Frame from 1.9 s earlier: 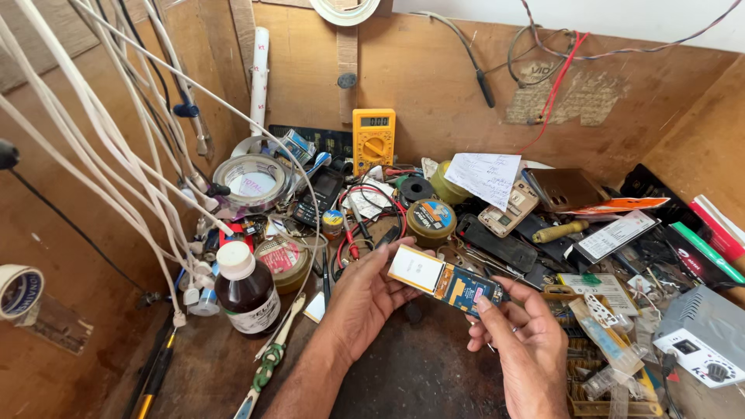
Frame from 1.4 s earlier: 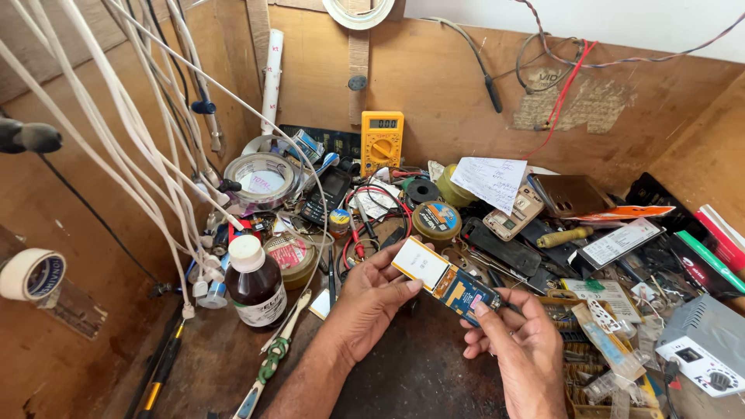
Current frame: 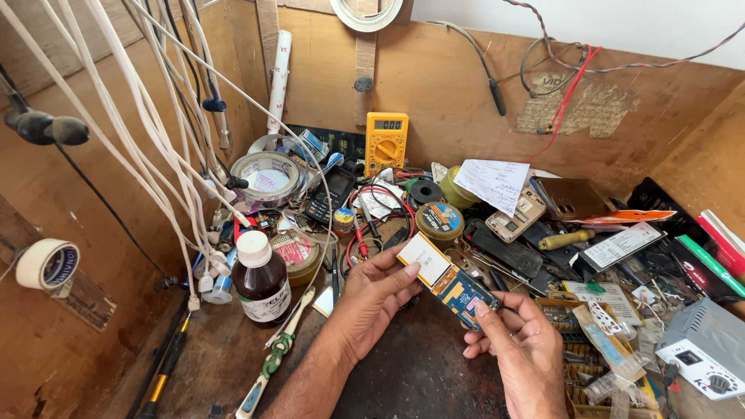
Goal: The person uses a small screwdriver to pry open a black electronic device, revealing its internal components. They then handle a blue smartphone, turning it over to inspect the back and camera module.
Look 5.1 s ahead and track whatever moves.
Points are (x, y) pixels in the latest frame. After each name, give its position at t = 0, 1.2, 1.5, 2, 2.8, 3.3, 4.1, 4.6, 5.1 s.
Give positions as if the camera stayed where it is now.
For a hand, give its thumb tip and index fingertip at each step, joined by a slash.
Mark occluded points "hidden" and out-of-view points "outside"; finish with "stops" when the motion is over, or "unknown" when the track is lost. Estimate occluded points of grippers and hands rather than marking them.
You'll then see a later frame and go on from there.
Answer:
blue circuit board with white display: (447, 279) (454, 288) (453, 287) (461, 288) (447, 269) (421, 297) (429, 302) (420, 299) (420, 299)
left hand: (413, 266)/(421, 244) (408, 260)/(426, 251) (422, 279)/(422, 246) (452, 315)/(452, 244) (390, 280)/(407, 280) (381, 321)/(372, 297) (423, 327)/(421, 269) (643, 361)/(683, 305) (662, 374)/(714, 317)
right hand: (480, 304)/(483, 300) (500, 301)/(494, 295) (504, 300)/(497, 294) (511, 300)/(500, 288) (498, 280)/(486, 273) (466, 294)/(462, 290) (494, 307)/(498, 291) (705, 334)/(716, 320) (739, 365)/(734, 355)

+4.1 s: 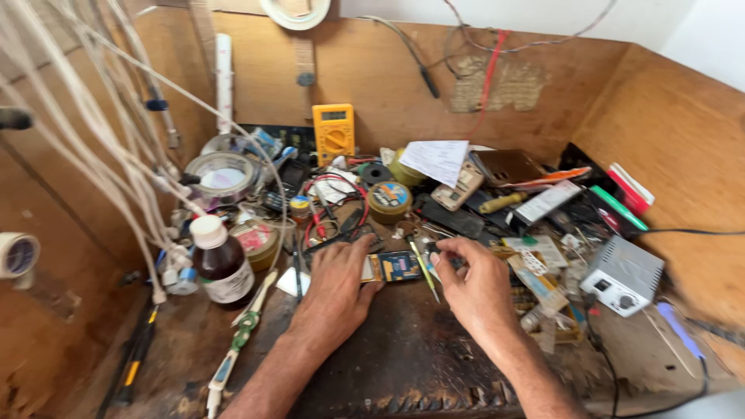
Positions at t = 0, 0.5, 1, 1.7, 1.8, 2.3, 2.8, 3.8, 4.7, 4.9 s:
left hand: (376, 286)/(369, 235) (551, 281)/(574, 229) (574, 294)/(608, 241) (564, 279)/(576, 266) (583, 292)/(589, 287) (640, 320)/(615, 303) (642, 310)/(624, 300) (639, 308)/(629, 300) (454, 272)/(455, 236) (378, 280)/(375, 235)
right hand: (436, 260)/(439, 247) (597, 252)/(604, 240) (636, 279)/(632, 273) (613, 292)/(618, 286) (677, 291)/(680, 282) (736, 333)/(738, 328) (724, 340)/(726, 333) (733, 340)/(715, 335) unknown

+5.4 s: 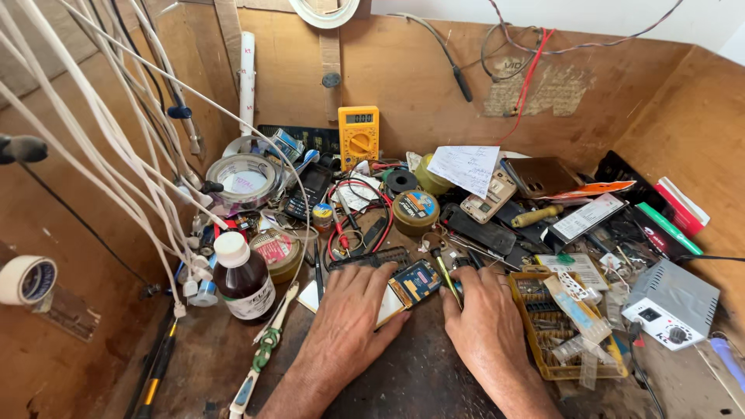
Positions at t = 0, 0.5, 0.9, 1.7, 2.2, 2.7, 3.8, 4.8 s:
blue circuit board with white display: (398, 292) (402, 287) (413, 289) stops
beige phone housing: (489, 198) (489, 198) (489, 198) (489, 198) (489, 198) (489, 198) (506, 185) (427, 210)
left hand: (403, 319)/(389, 264) (388, 296)/(373, 255) (368, 281)/(365, 247) (404, 257)/(394, 236) (421, 314)/(412, 264) (420, 300)/(416, 256) (500, 226)/(492, 201) (404, 220)/(412, 209)
right hand: (447, 293)/(460, 276) (458, 287)/(464, 272) (465, 281)/(471, 271) (467, 278)/(473, 274) (469, 279)/(475, 277) (471, 279)/(477, 278) (452, 288)/(471, 269) (455, 290)/(470, 286)

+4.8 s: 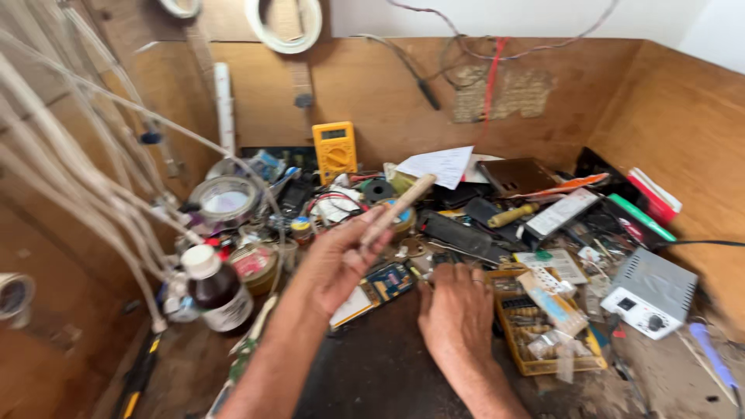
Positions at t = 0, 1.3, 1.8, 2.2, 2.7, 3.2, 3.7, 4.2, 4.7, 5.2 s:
small yellow-green screwdriver: hidden (463, 243) (461, 252) (460, 256) (459, 264) (430, 270) (430, 266) (435, 267) (442, 271) hidden
beige phone housing: (396, 212) (393, 273) (392, 271) (391, 270) (389, 267) (376, 274) (465, 204) (463, 185) (472, 202) (472, 202)
brown phone case: (519, 176) (519, 176) (519, 176) (519, 176) (519, 176) (519, 176) (519, 176) (519, 176) (519, 176) (535, 175)
left hand: (367, 221)/(377, 211) (360, 232)/(392, 209) (357, 230)/(390, 208) (355, 230)/(388, 207) (350, 229)/(383, 208) (351, 223)/(371, 217) (444, 176)/(435, 178) (452, 189)/(442, 178) (478, 183)/(476, 161) (501, 182)/(496, 149)
right hand: (423, 286)/(437, 282) (472, 234)/(467, 230) (471, 242)/(469, 237) (469, 244)/(465, 242) (459, 253)/(457, 249) (423, 273)/(434, 261) (426, 270)/(436, 248) (429, 271)/(439, 248) (438, 277)/(448, 251) (417, 276)/(451, 239)

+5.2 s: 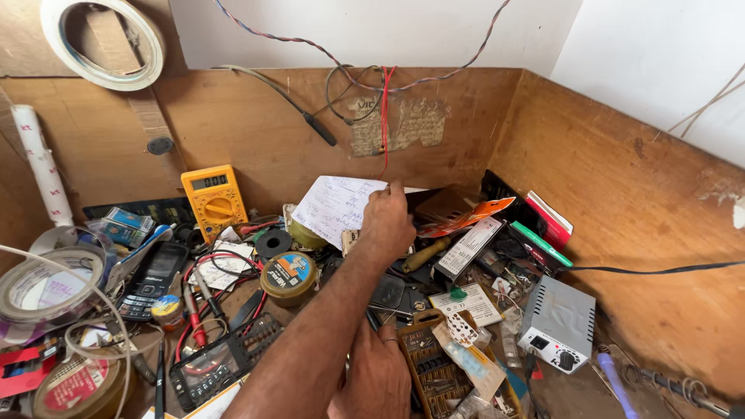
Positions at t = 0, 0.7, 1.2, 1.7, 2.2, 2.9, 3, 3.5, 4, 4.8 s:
small yellow-green screwdriver: hidden hidden (348, 338) (333, 381) outside stops
blue smartphone: hidden hidden (442, 188) (418, 159) (303, 319) (271, 329) (265, 331) (257, 324) (260, 329) (268, 338)
white handwritten paper slip: (335, 207) (332, 206) (316, 193) (321, 208) stops
left hand: (406, 221)/(397, 186) (434, 219)/(420, 201) (422, 180)/(391, 160) (401, 160)/(370, 154) (232, 334)/(234, 300) (181, 301)/(269, 277) (183, 311)/(278, 284) (184, 293)/(290, 291) (182, 297)/(288, 287) (200, 303)/(291, 295)
right hand: (315, 356)/(353, 303) (337, 344)/(356, 313) (344, 343)/(352, 327) (345, 345)/(351, 337) (349, 346)/(365, 333) (333, 337)/(307, 345) (320, 342)/(292, 354) (319, 348)/(308, 356) (313, 349)/(311, 355) (319, 350)/(317, 360)

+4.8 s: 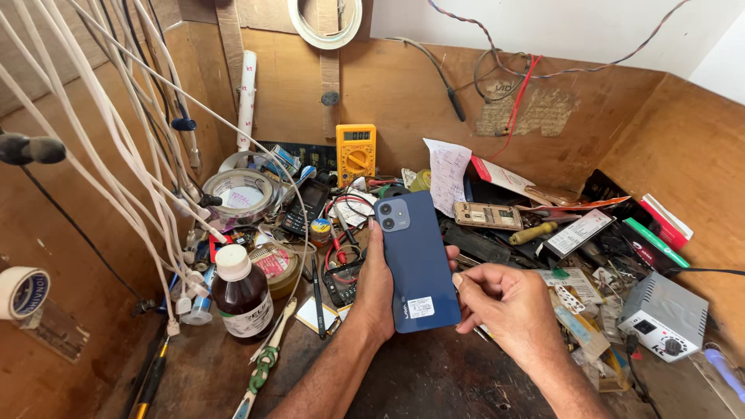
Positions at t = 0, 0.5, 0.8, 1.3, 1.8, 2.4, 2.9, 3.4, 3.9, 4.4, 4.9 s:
blue smartphone: (417, 262) (422, 268) (425, 270) (428, 275) (427, 273) (429, 277) (433, 278) (435, 283) (438, 283) (437, 276) (417, 267)
left hand: (371, 222)/(437, 232) (377, 226)/(435, 231) (384, 227)/(404, 217) (391, 231)/(400, 210) (388, 231)/(393, 211) (391, 234)/(397, 216) (395, 235)/(411, 224) (400, 238)/(410, 219) (401, 236)/(407, 214) (382, 229)/(434, 228) (367, 220)/(433, 225)
right hand: (460, 279)/(451, 289) (460, 275)/(452, 286) (462, 280)/(456, 282) (457, 265)/(454, 269) (465, 292)/(462, 285) (470, 299)/(463, 289) (471, 303)/(464, 295) (472, 299)/(466, 287) (476, 293)/(467, 282) (471, 298)/(459, 284) (452, 310)/(445, 305)

